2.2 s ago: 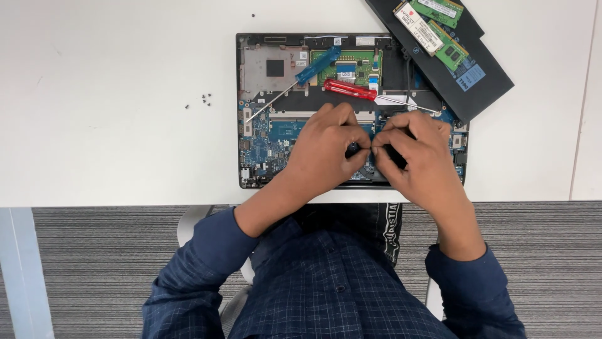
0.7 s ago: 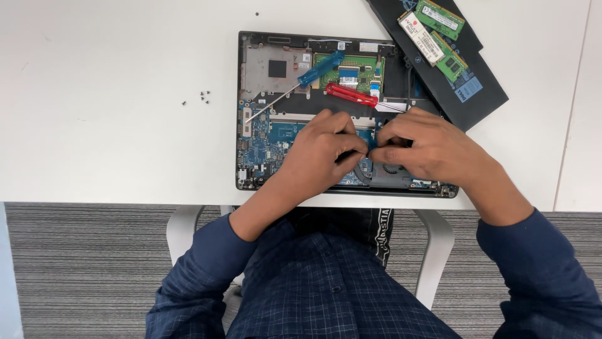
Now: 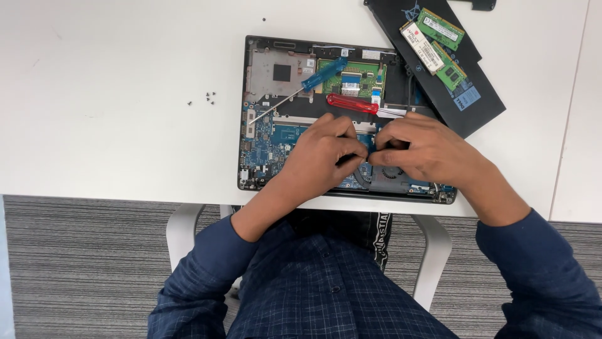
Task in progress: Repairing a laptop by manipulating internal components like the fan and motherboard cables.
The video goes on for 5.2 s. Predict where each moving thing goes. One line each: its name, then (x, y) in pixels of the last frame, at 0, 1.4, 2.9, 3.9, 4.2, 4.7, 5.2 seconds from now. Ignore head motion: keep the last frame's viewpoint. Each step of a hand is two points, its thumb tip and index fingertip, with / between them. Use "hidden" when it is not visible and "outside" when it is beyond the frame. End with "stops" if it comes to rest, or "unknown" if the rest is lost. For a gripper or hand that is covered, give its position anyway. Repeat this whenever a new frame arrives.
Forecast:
right hand: (387, 158)/(374, 161) (387, 159)/(371, 163) (380, 161)/(380, 153) (377, 159)/(379, 153) (374, 160)/(378, 152) (377, 161)/(379, 154) (395, 148)/(398, 144)

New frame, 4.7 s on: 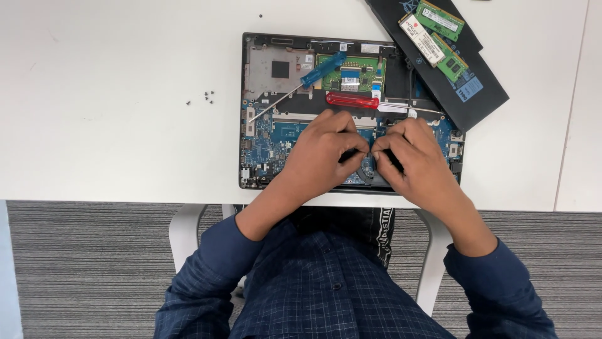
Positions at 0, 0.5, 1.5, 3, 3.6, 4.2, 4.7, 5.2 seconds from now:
left hand: (361, 157)/(363, 153) (365, 160)/(367, 156) (359, 155)/(359, 150) (367, 150)/(370, 147) (348, 150)/(370, 151) (347, 149)/(373, 151) stops
right hand: (377, 157)/(379, 150) (395, 144)/(397, 139) (384, 157)/(386, 146) (410, 152)/(415, 149) (433, 160)/(435, 153) (431, 161)/(432, 151) (407, 162)/(413, 151) (407, 161)/(410, 150)

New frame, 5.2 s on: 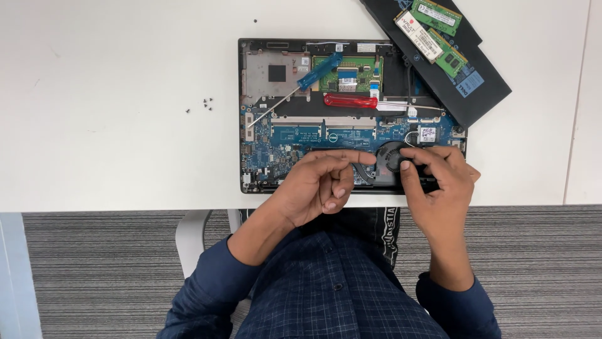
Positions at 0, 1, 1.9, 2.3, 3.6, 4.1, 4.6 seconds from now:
thin fan cable with connector: (373, 153) (373, 153) (373, 153) hidden (391, 149) stops
left hand: (342, 158)/(370, 158) (310, 143)/(332, 138) (367, 154)/(369, 146) (377, 154)/(380, 151) (377, 155)/(376, 152) stops
right hand: (401, 163)/(404, 152) (406, 158)/(410, 148) (400, 157)/(404, 148) (391, 156)/(391, 143) (387, 156)/(405, 171) (388, 155)/(404, 168) (385, 152)/(396, 166)

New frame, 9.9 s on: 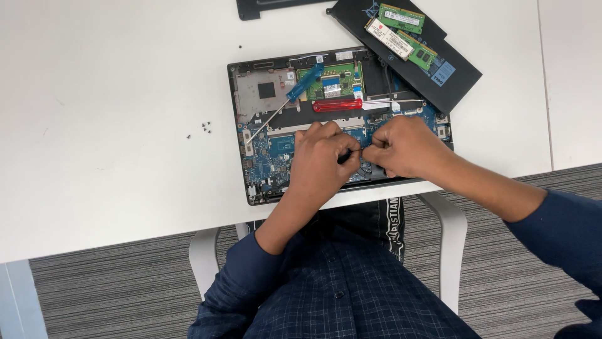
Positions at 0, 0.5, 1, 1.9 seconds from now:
left hand: (356, 157)/(356, 154) (360, 158)/(360, 154) (348, 156)/(353, 146) (338, 152)/(339, 145)
right hand: (366, 156)/(383, 167) (417, 149)/(411, 156) (389, 157)/(389, 144) (366, 150)/(366, 147)

